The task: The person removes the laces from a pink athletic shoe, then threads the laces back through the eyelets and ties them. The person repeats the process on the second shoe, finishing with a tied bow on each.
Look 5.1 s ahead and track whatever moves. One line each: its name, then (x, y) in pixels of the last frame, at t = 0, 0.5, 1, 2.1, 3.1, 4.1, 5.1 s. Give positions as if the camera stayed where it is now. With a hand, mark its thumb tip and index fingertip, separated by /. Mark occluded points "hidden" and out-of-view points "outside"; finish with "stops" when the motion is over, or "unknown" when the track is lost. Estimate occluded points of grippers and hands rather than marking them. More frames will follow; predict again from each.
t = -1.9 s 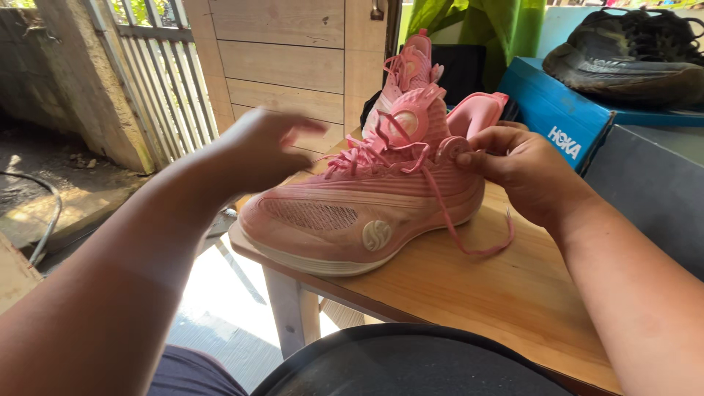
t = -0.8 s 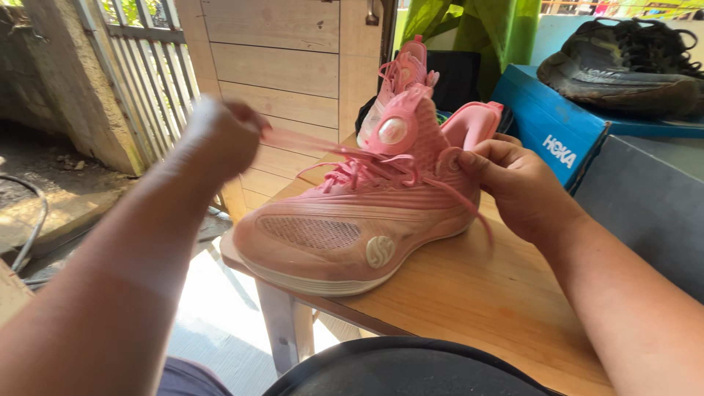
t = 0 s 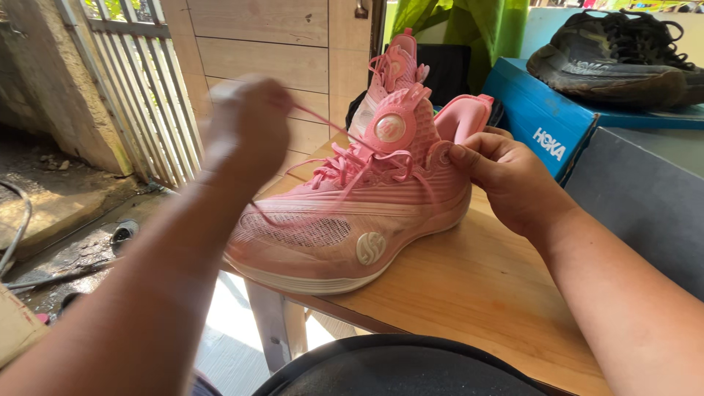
pink athletic shoe: (365, 209) (366, 213) (372, 215) (368, 211) (368, 208) (424, 224) (422, 223)
pink shoelace: (352, 163) (368, 169) (392, 169) (358, 172) (369, 173) (397, 195) (398, 172)
left hand: (280, 96)/(289, 97) (357, 112)/(357, 98) (382, 170)/(372, 161) (327, 126)/(331, 133) (315, 214)/(290, 229) (367, 178)/(360, 201) (370, 164)/(369, 194)
right hand: (456, 150)/(448, 166) (444, 153)/(453, 134) (417, 189)/(412, 174) (415, 187)/(412, 177) (436, 149)/(431, 191) (395, 182)/(385, 157) (414, 136)/(416, 101)

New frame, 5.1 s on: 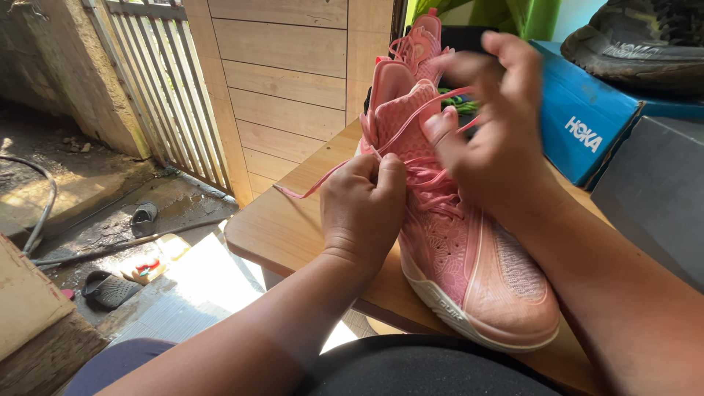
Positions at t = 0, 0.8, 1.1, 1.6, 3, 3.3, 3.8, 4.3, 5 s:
pink shoelace: (424, 165) (436, 163) (423, 194) (420, 170) (427, 174) (431, 177) (435, 186) (397, 168) (404, 167)
left hand: (391, 155)/(388, 187) (391, 157)/(386, 192) (394, 161)/(388, 192) (394, 156)/(386, 180) (368, 150)/(357, 168) (384, 147)/(364, 124) (426, 120)/(417, 125) (205, 122)/(218, 127) (459, 172)/(449, 163)
right hand: (440, 125)/(445, 85) (522, 82)/(543, 51) (405, 166)/(408, 147) (429, 128)/(434, 126) (560, 95)/(541, 113) (512, 116)/(520, 109) (446, 164)/(440, 152) (440, 168)/(442, 164) (443, 158)/(441, 147)

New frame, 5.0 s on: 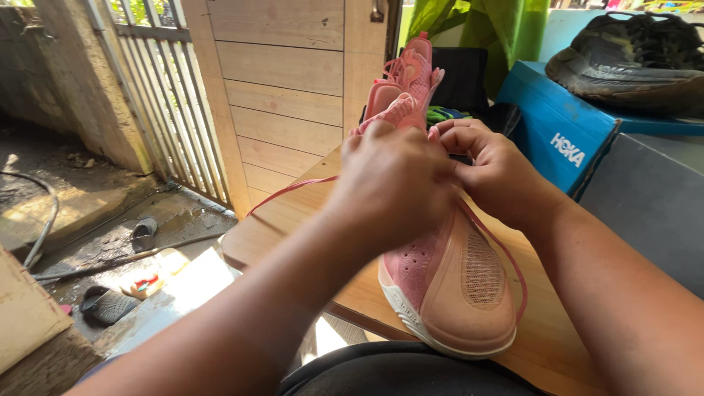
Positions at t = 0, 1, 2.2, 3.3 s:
pink athletic shoe: (442, 231) (431, 198) (407, 205) (399, 209)
left hand: (446, 181)/(438, 172) (461, 247)/(451, 230) (395, 272)/(403, 261) (381, 92)/(388, 99)

